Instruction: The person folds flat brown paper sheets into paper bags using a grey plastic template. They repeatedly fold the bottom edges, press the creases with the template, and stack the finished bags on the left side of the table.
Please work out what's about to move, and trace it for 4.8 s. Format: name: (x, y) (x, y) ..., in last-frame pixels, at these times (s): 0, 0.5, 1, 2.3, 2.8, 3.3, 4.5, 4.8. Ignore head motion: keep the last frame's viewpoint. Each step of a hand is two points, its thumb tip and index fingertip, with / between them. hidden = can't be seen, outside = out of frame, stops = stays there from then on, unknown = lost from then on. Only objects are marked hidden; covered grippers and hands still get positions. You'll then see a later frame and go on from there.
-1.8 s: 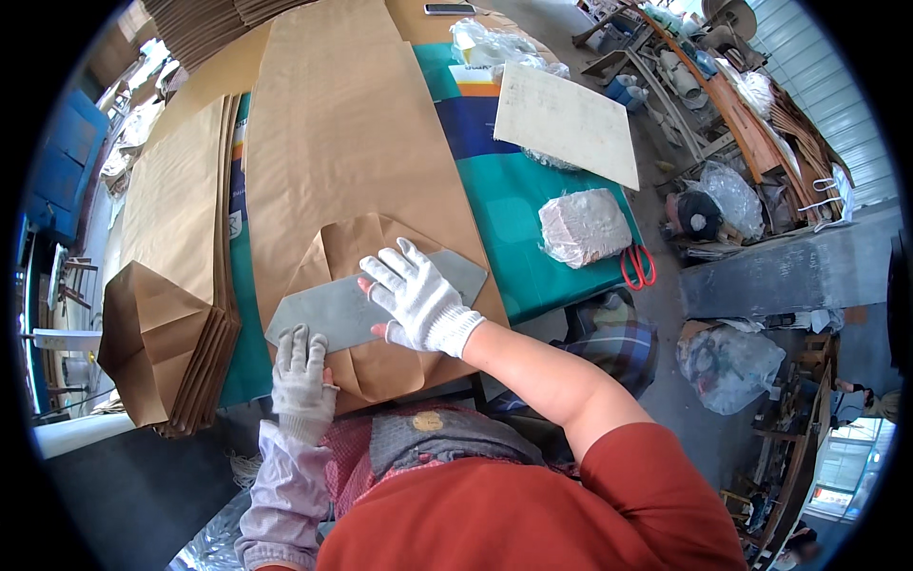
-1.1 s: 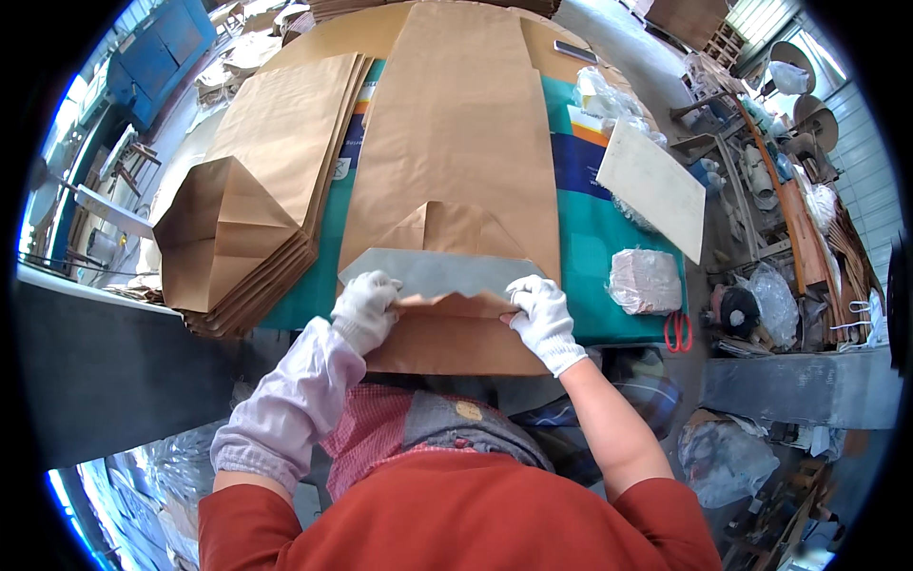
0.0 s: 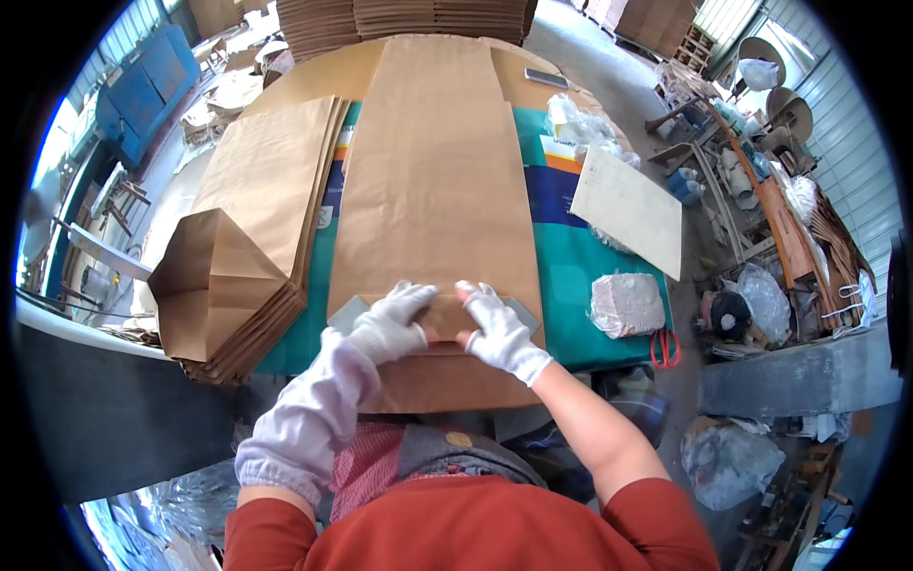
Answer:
grey plastic template: (435, 317) (472, 236) (528, 222) stops
brown paper bag: (437, 221) (431, 229) (275, 197) (258, 199) stops
brown paper bag: hidden hidden (423, 276) (438, 251) (437, 250) (426, 227) (430, 225) (429, 218)
left hand: (427, 334)/(427, 292) (339, 320)/(333, 289) (185, 218)/(187, 216) (359, 319)/(357, 288) (355, 317)/(357, 290) (324, 340)/(347, 324) (350, 301)/(337, 287) (429, 334)/(442, 273)
right hand: (459, 338)/(462, 291) (520, 251)/(534, 232) (393, 254)/(389, 221) (546, 308)/(547, 311) (535, 309)/(544, 310) (531, 325)/(535, 317) (468, 313)/(474, 272) (416, 304)/(415, 268)

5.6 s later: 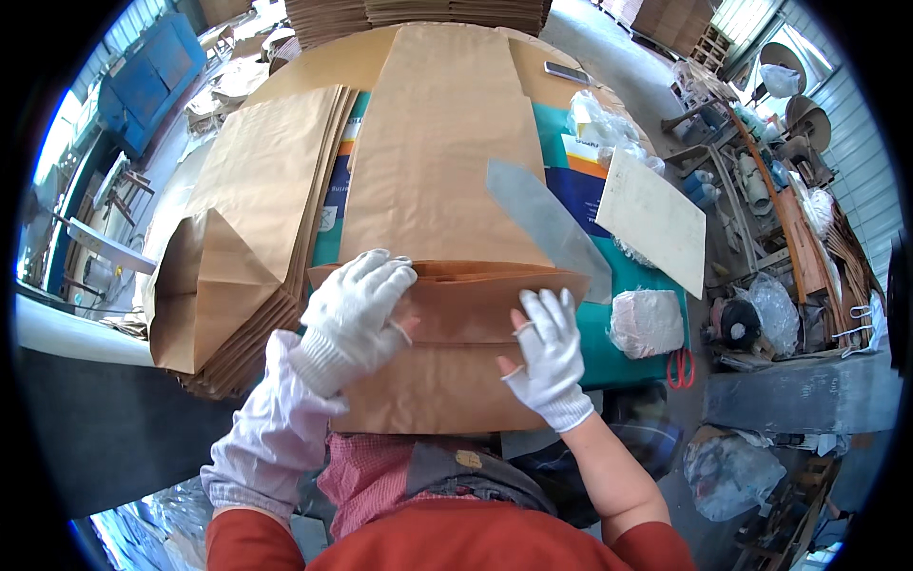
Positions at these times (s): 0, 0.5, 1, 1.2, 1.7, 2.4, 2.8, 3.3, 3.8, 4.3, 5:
brown paper bag: (445, 214) (444, 225) (443, 244) (443, 239) (440, 237) (438, 238) (443, 233) (444, 231) (439, 231) (437, 229) (444, 234)
left hand: (408, 325)/(407, 271) (391, 262)/(394, 235) (418, 413)/(424, 391) (484, 392)/(503, 367) (452, 316)/(457, 275) (318, 310)/(344, 293) (348, 344)/(354, 303) (287, 335)/(324, 302) (345, 355)/(344, 327) (351, 347)/(339, 304) (397, 363)/(377, 308)
right hand: (505, 358)/(515, 313) (448, 373)/(446, 362) (593, 333)/(544, 317) (591, 315)/(540, 308) (500, 350)/(514, 304) (468, 338)/(482, 291) (463, 331)/(468, 292) (398, 372)/(383, 344) (400, 378)/(373, 348) (383, 367)/(364, 341) (421, 284)/(423, 257)

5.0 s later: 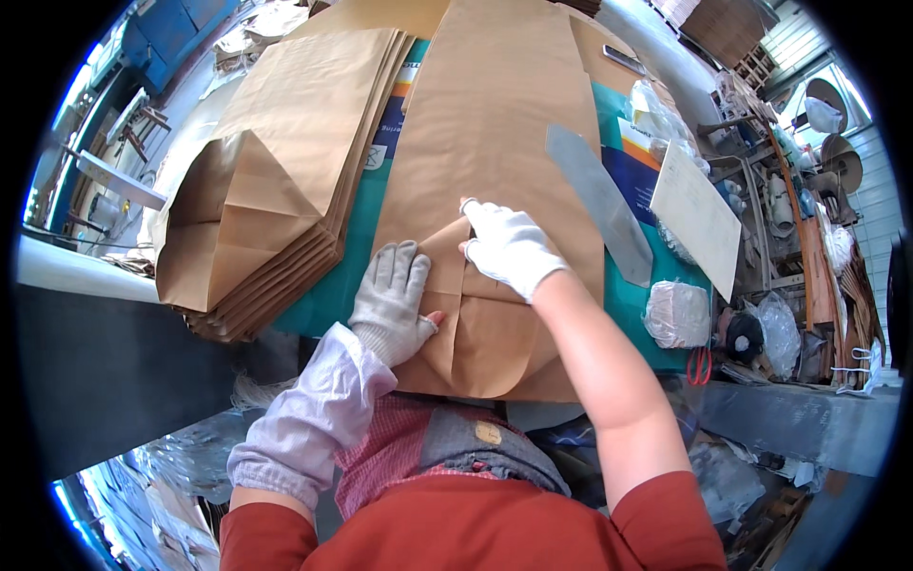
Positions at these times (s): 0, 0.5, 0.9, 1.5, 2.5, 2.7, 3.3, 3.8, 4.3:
grey plastic template: (601, 203) (580, 190) (479, 299) (467, 296) (484, 300) (479, 292) (479, 273) (483, 275) (487, 278)
left hand: (432, 319)/(420, 257) (483, 297)/(471, 228) (401, 338)/(368, 279) (420, 347)/(419, 306) (405, 351)/(416, 309) (408, 359)/(418, 309) (433, 315)/(419, 292) (436, 288)/(454, 259) (431, 283)/(424, 246)
right hand: (473, 238)/(476, 211) (607, 210)/(625, 208) (536, 285)/(543, 280) (522, 276)/(526, 268) (476, 333)/(487, 275) (484, 318)/(491, 276) (531, 325)/(553, 296) (526, 300)/(537, 282) (531, 309)/(556, 265)

